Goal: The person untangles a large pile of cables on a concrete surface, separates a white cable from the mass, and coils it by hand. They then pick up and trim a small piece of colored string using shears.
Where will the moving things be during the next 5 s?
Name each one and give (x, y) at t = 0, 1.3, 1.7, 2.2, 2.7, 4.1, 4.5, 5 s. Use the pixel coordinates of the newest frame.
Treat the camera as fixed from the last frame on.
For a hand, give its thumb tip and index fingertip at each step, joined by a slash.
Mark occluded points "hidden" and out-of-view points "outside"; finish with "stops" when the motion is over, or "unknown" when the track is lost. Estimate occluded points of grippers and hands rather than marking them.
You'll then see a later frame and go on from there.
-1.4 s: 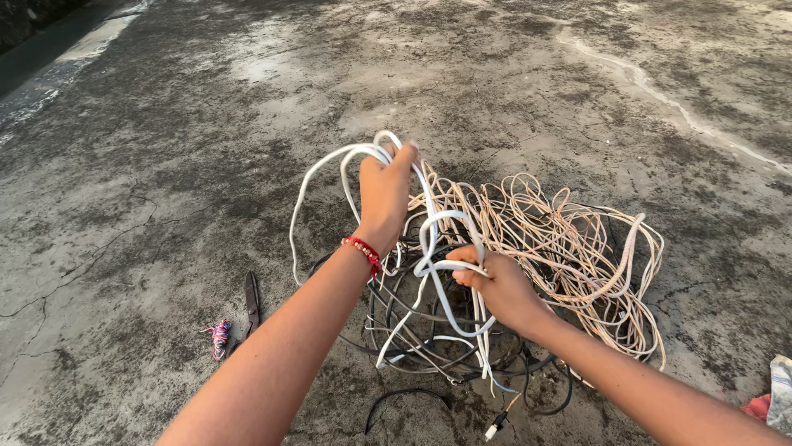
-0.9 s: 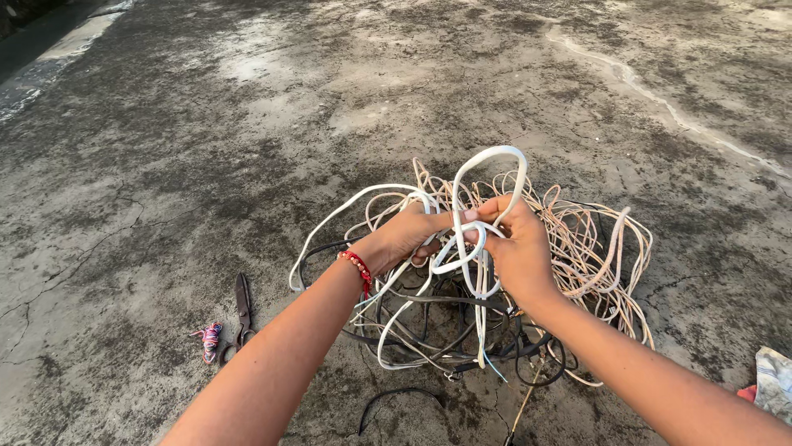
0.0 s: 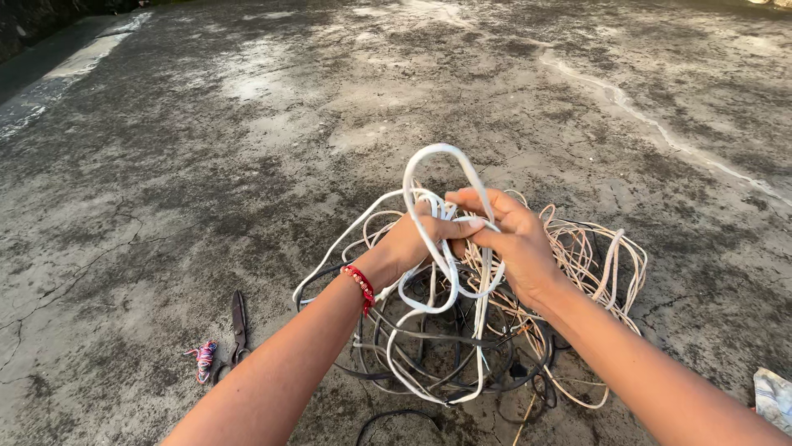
white cable: (439, 235) (433, 254) (431, 273) (446, 298) (440, 299) (429, 298) stops
left hand: (477, 224)/(470, 232) (458, 235)/(454, 236) (440, 271)/(437, 268) (481, 320)/(472, 310) (455, 318)/(454, 313) (448, 304)/(437, 316) (443, 305)/(435, 312) (447, 321)/(443, 315)
right hand: (471, 232)/(458, 196) (494, 264)/(474, 273) (501, 267)/(485, 277) (503, 257)/(492, 265) (469, 282)/(466, 263) (448, 415)/(459, 406) (450, 412)/(452, 399) (445, 403)/(458, 393)

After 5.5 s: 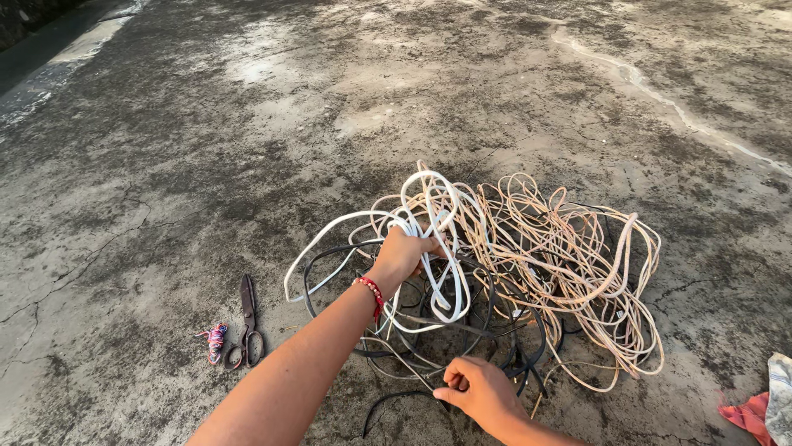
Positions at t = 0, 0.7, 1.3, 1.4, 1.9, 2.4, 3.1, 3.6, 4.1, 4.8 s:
white cable: (423, 242) (443, 189) (453, 199) (455, 197) (483, 203) (495, 192) (507, 177) (492, 193) (523, 209) (530, 206)
tangle of black cables: (445, 332) (416, 335) (416, 335) (416, 335) (416, 335) (416, 335) (416, 335) (416, 335) (416, 335) (433, 318)
left hand: (436, 243)/(442, 248) (463, 185)/(469, 184) (562, 211)/(530, 206) (570, 201)/(535, 183) (533, 230)/(495, 192) (376, 316)/(362, 309) (325, 272)/(320, 267) (397, 183)/(398, 174) (452, 217)/(446, 170) (418, 266)/(432, 253)
right hand: (439, 395)/(454, 384) (412, 256)/(450, 198) (412, 195)/(409, 194) (414, 193)/(413, 202) (448, 194)/(442, 210) (455, 184)/(445, 195) (458, 167)/(447, 179) (436, 205)/(426, 162) (471, 200)/(458, 198) (479, 210)/(462, 209)

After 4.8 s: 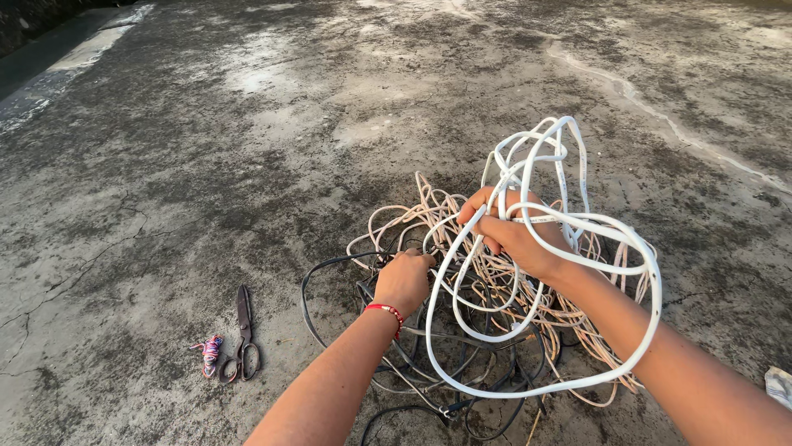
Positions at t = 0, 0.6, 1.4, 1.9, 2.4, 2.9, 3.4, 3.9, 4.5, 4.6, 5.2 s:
white cable: (532, 223) (525, 222) (529, 227) (547, 201) (537, 189) (537, 197) (539, 207) (551, 204) (526, 203) (523, 206) (494, 222)
left hand: (417, 279)/(431, 266) (410, 276)/(415, 264) (376, 253)/(382, 249) (367, 268)/(371, 262) (442, 264)/(421, 254) (423, 252)/(413, 259) (360, 192)/(368, 218) (354, 214)/(361, 219) (412, 215)/(393, 210) (421, 202)/(408, 201) (452, 213)/(441, 191)
right hand: (481, 225)/(463, 224) (472, 225)/(461, 226) (497, 236)/(493, 233) (500, 198)/(491, 196) (482, 182)/(472, 181) (489, 191)/(485, 191) (497, 207)/(496, 208) (506, 200)/(501, 202) (486, 202)/(477, 197) (481, 204)/(473, 200) (445, 221)/(443, 219)

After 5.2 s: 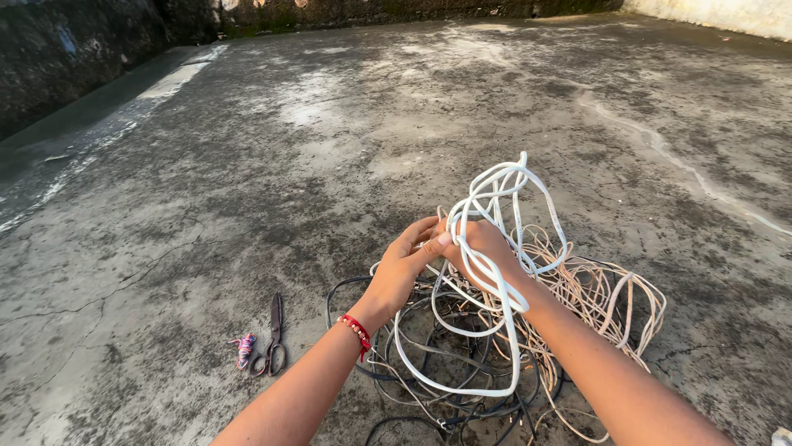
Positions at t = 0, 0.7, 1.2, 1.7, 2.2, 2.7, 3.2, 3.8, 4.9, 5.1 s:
white cable: (483, 248) (386, 282) (326, 306) (290, 359) (279, 395) (279, 421) outside outside outside outside
left hand: (444, 236)/(440, 219) (363, 273)/(351, 248) (272, 305)/(271, 275) (213, 373)/(223, 338) (197, 421)/(212, 385) outside/(211, 411) outside outside (199, 442)/(212, 382) (209, 393)/(213, 363)
right hand: (442, 244)/(441, 242) (336, 306)/(341, 304) (253, 339)/(265, 336) (220, 402)/(229, 402) outside outside outside outside outside/(255, 392) (242, 401)/(259, 376)

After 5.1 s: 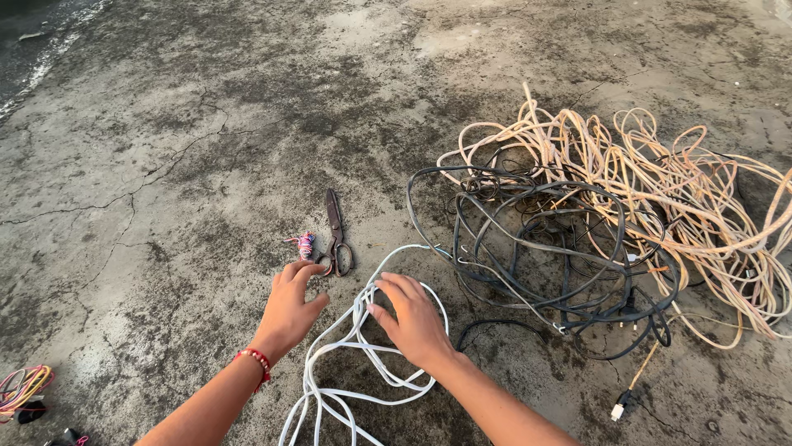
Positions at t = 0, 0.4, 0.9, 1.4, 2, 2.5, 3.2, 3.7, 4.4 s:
pink multicolored string bundle: (306, 245) (306, 245) (306, 245) (311, 243) (317, 242) (316, 255) (328, 249) (320, 253) (335, 244)
left hand: (324, 298)/(321, 269) (315, 272)/(313, 251) (300, 252)/(291, 240) (316, 236)/(298, 233) (318, 237)/(308, 228) (322, 249)/(314, 234) (326, 257)/(316, 244) (316, 261)/(310, 243) (315, 262)/(307, 222)
right hand: (370, 308)/(379, 283) (358, 267)/(363, 247) (348, 247)/(345, 224) (340, 244)/(337, 219) (334, 240)/(337, 221) (327, 235)/(337, 225) (343, 236)/(341, 238) (351, 230)/(349, 228) (333, 258)/(334, 233)

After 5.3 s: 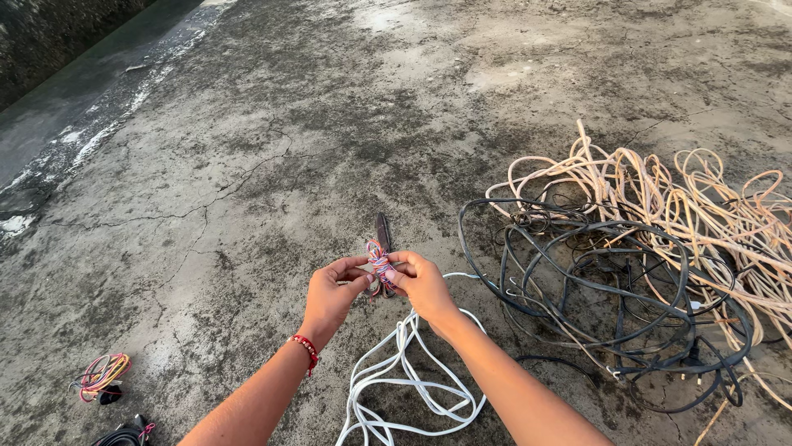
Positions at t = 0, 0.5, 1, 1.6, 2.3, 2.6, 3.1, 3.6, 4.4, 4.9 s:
pink multicolored string bundle: (380, 264) (380, 276) (370, 258) (374, 260) (372, 279) (358, 267) (393, 280) (383, 275) (341, 262) (341, 256)
left hand: (371, 279)/(370, 260) (372, 266)/(373, 256) (358, 255)/(356, 256) (354, 252)/(361, 259) (354, 267)/(359, 269) (344, 264)/(348, 266) (365, 284)/(360, 258) (369, 268)/(373, 274) (293, 248)/(288, 252) (344, 253)/(318, 226)
right hand: (388, 273)/(385, 262) (382, 281)/(383, 269) (386, 283)/(392, 278) (367, 287)/(369, 269) (387, 267)/(385, 264) (390, 262)/(389, 264) (386, 242)/(379, 247) (387, 217)/(379, 222) (365, 250)/(365, 246) (362, 227)/(361, 223)

